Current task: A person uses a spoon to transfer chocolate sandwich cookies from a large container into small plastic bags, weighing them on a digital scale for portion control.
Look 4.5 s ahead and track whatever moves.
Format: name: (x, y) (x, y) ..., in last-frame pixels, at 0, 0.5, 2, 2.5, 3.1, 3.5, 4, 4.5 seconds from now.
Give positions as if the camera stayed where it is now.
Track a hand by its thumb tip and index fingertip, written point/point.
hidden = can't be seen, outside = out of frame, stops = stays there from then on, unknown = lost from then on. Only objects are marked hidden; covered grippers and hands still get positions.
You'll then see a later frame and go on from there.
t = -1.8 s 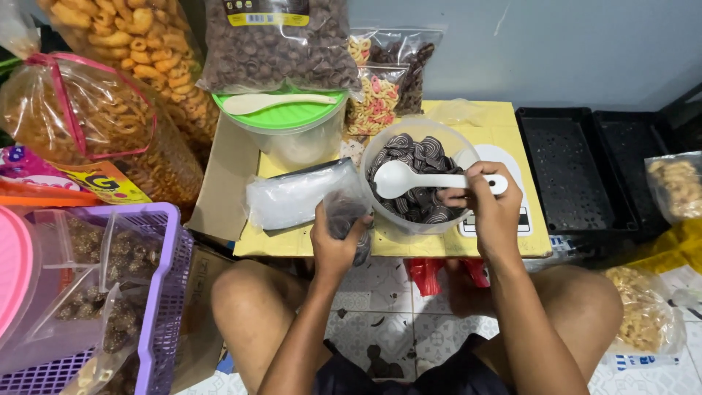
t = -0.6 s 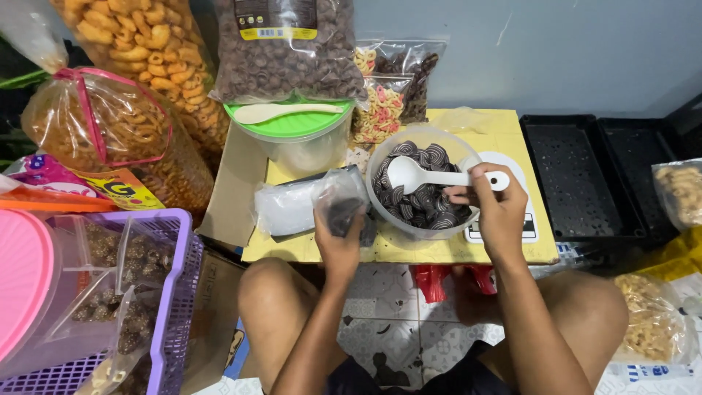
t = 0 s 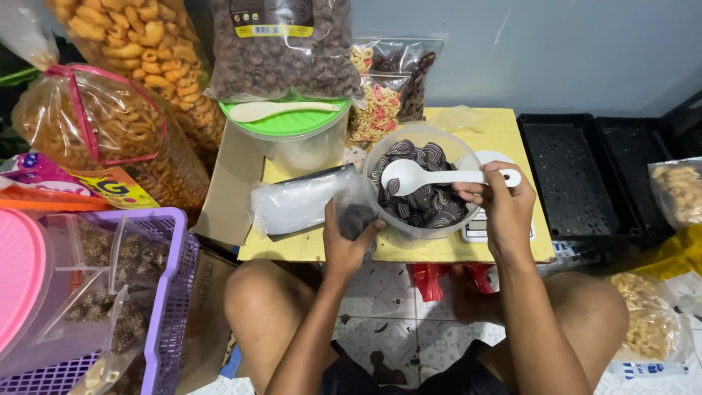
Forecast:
white plastic spoon: (441, 177) (446, 184) (414, 189) (430, 175) (433, 175) (434, 184) (431, 184) (439, 182)
small clear plastic bag of cookies: (355, 215) (365, 224) (341, 226) (342, 222) (348, 227) (349, 227) (357, 220) (350, 218)
left hand: (389, 223)/(345, 191) (388, 246)/(355, 203) (341, 214)/(329, 192) (349, 216)/(334, 191) (305, 220)/(339, 187) (318, 216)/(340, 188) (392, 237)/(337, 192) (377, 220)/(340, 190)
right hand: (490, 168)/(484, 168) (516, 181)/(514, 178) (423, 199)/(426, 195) (474, 170)/(470, 171) (456, 178)/(453, 179) (461, 183)/(457, 184) (469, 178)/(462, 181) (483, 173)/(478, 172)

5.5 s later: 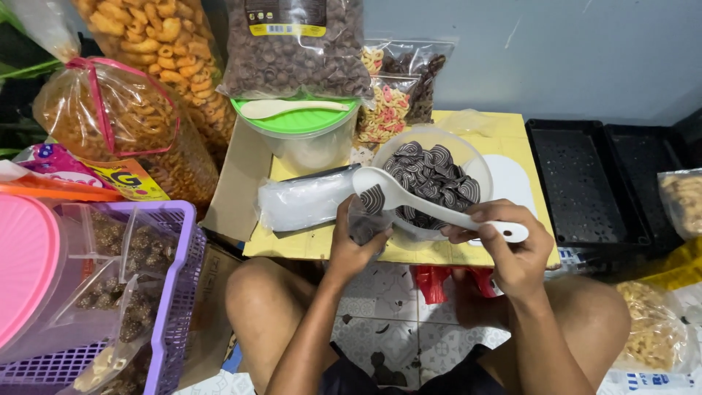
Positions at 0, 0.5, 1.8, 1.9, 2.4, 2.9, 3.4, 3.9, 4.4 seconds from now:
white plastic spoon: (432, 208) (441, 206) (478, 164) (458, 167) (451, 171) (454, 178) (442, 188) (460, 194) (466, 176)
small clear plastic bag of cookies: (369, 222) (368, 223) (356, 224) (357, 223) (354, 225) (360, 221) stops
dark swirl cookie: hidden hidden hidden hidden hidden hidden hidden (401, 202) (410, 176)
left hand: (393, 235)/(361, 195) (391, 227)/(361, 190) (355, 206)/(355, 200) (357, 206)/(356, 201) (372, 214)/(351, 197) (382, 226)/(335, 199) (380, 228)/(339, 200) (380, 229)/(342, 200) (394, 235)/(344, 195)
right hand: (485, 225)/(479, 220) (498, 229)/(490, 226) (492, 175)/(489, 174) (474, 181)/(471, 179) (482, 177)/(476, 173) (494, 171)/(486, 173) (476, 185)/(470, 184) (503, 179)/(497, 183) (525, 166)/(516, 169)

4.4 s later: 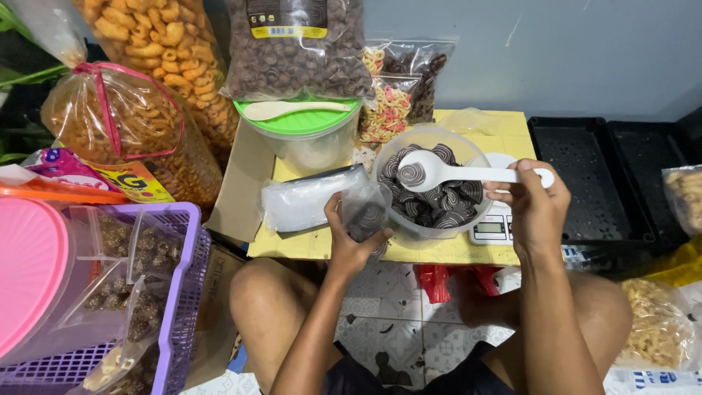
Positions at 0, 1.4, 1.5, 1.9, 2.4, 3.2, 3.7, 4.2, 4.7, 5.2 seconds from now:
white plastic spoon: (467, 173) (473, 168) (455, 168) (439, 175) (438, 178) (463, 168) (424, 193) (418, 203) (469, 188) (464, 193)
small clear plastic bag of cookies: (364, 217) (351, 221) (351, 219) (362, 214) (349, 212) (363, 217) (366, 218) (365, 214) stops
dark swirl cookie: hidden hidden hidden hidden (393, 179) (410, 166) (372, 188) hidden hidden hidden
left hand: (396, 232)/(346, 193) (345, 205)/(348, 201) (340, 202)/(342, 200) (400, 220)/(355, 194) (366, 217)/(332, 189) (383, 225)/(350, 195) (388, 225)/(352, 193) (388, 219)/(348, 193) (358, 207)/(348, 197) (385, 220)/(343, 198)
right hand: (526, 163)/(517, 166) (501, 171)/(496, 171) (474, 177)/(471, 175) (467, 177)/(461, 179) (477, 169)/(470, 173) (523, 162)/(511, 165) (466, 189)/(461, 190) (443, 215)/(442, 213) (499, 181)/(494, 186) (482, 188)/(478, 193)

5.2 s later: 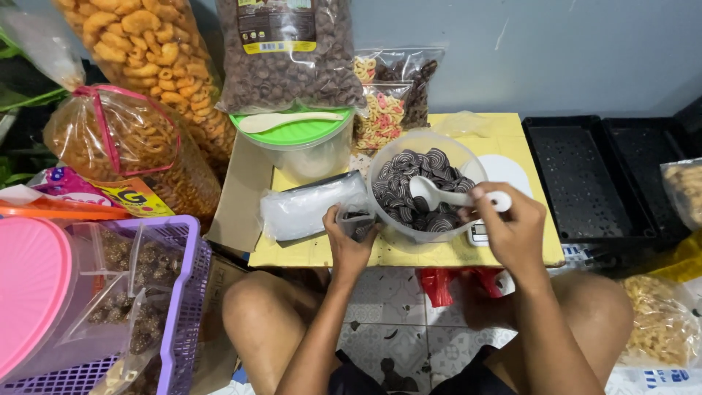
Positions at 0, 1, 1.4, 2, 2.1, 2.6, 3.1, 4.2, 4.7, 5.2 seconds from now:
white plastic spoon: (455, 197) (468, 185) (455, 182) (435, 184) (435, 185) (427, 190) (470, 190) (481, 167) (452, 178) (444, 176)
left hand: (381, 226)/(339, 205) (373, 224)/(340, 203) (373, 223)/(342, 201) (374, 225)/(346, 201) (373, 225)/(346, 201) (373, 225)/(346, 202) (375, 225)/(346, 201) (378, 228)/(349, 202) stops
right hand: (473, 192)/(469, 197) (516, 173)/(507, 175) (487, 177)/(481, 179) (470, 180)/(462, 182) (469, 180)/(461, 182) (459, 189)/(451, 191) (505, 178)/(494, 185) (509, 170)/(499, 171) (475, 180)/(464, 183) (470, 183)/(461, 182)

